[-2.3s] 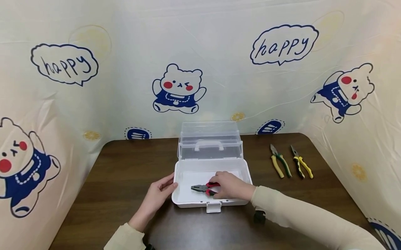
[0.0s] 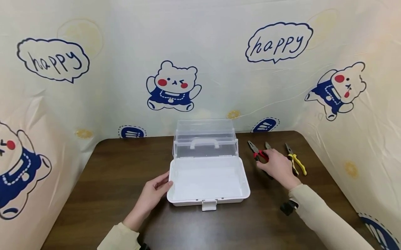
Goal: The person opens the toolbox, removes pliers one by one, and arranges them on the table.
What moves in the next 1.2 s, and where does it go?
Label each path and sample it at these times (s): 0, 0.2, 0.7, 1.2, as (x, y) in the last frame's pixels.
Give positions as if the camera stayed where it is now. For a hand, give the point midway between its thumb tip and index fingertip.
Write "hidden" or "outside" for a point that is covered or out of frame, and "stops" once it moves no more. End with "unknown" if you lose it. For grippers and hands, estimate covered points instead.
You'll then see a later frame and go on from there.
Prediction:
right hand: (255, 158) (252, 155) (248, 154) (247, 156)

